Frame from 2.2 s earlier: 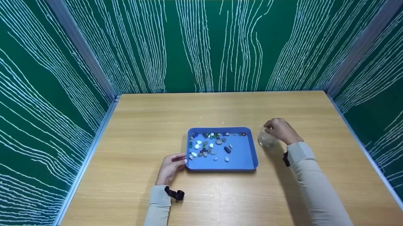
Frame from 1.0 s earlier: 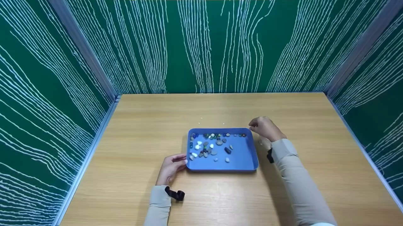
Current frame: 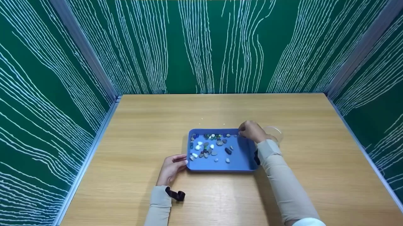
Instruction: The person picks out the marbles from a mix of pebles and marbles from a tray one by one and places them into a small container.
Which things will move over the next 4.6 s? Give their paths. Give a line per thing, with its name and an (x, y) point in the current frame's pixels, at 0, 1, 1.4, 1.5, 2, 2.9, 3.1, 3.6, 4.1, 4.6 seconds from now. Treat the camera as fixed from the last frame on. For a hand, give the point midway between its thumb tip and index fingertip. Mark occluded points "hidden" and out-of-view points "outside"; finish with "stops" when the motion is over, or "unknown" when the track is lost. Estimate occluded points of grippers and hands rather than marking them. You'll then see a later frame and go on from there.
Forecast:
dark glass marble: hidden hidden hidden hidden hidden (239, 138) (239, 137) (244, 134) (249, 132) (256, 131)
right hand: (247, 131) (248, 136) (246, 138) (246, 138) (247, 138) (246, 136) (247, 136) (251, 133) (256, 130) (264, 130)

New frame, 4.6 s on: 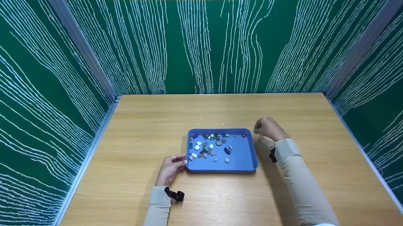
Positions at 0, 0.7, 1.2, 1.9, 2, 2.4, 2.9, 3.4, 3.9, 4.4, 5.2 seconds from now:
dark glass marble: (255, 131) (264, 132) (265, 132) hidden hidden hidden hidden hidden hidden hidden hidden
right hand: (263, 130) (271, 130) (273, 130) (274, 130) (274, 130) (272, 129) (266, 127) (260, 125) (250, 125) (241, 127) (233, 131)

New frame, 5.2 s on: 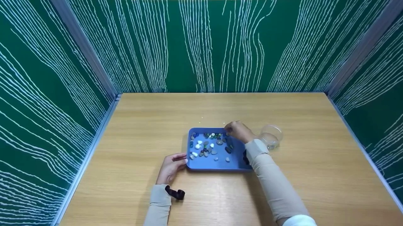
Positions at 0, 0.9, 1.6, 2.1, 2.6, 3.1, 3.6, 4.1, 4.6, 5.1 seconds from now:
dark green glass marble: (224, 134) hidden hidden hidden hidden (228, 136) (229, 134) (234, 133) (241, 131) (250, 130)
right hand: (234, 130) (232, 134) (233, 135) (235, 137) (235, 138) (236, 137) (238, 135) (242, 132) (248, 130) (257, 129)

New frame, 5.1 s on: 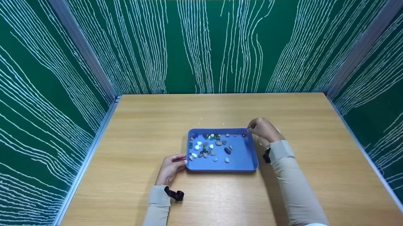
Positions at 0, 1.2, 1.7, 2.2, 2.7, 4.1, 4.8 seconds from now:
dark green glass marble: (249, 131) (264, 131) (265, 131) (265, 132) hidden hidden hidden
right hand: (256, 129) (272, 130) (273, 130) (273, 130) (272, 129) (258, 124) (242, 125)

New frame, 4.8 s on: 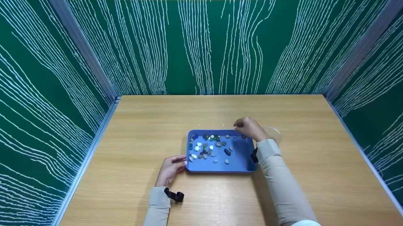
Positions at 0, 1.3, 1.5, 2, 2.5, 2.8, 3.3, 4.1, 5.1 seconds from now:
green glass marble: (218, 139) (218, 139) (218, 139) (217, 139) (216, 139) (216, 139) (216, 139) (216, 139) (224, 134)
right hand: (242, 127) (224, 133) (223, 134) (222, 138) (223, 139) (222, 139) (222, 141) (222, 139) (231, 133)

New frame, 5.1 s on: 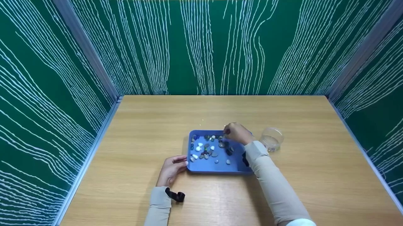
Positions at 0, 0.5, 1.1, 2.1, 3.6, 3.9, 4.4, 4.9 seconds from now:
green glass marble: (225, 134) (233, 133) (243, 132) (258, 134) (270, 134) (269, 134) hidden hidden
right hand: (232, 133) (239, 132) (250, 132) (265, 132) (278, 133) (278, 133) (277, 133) (274, 132)

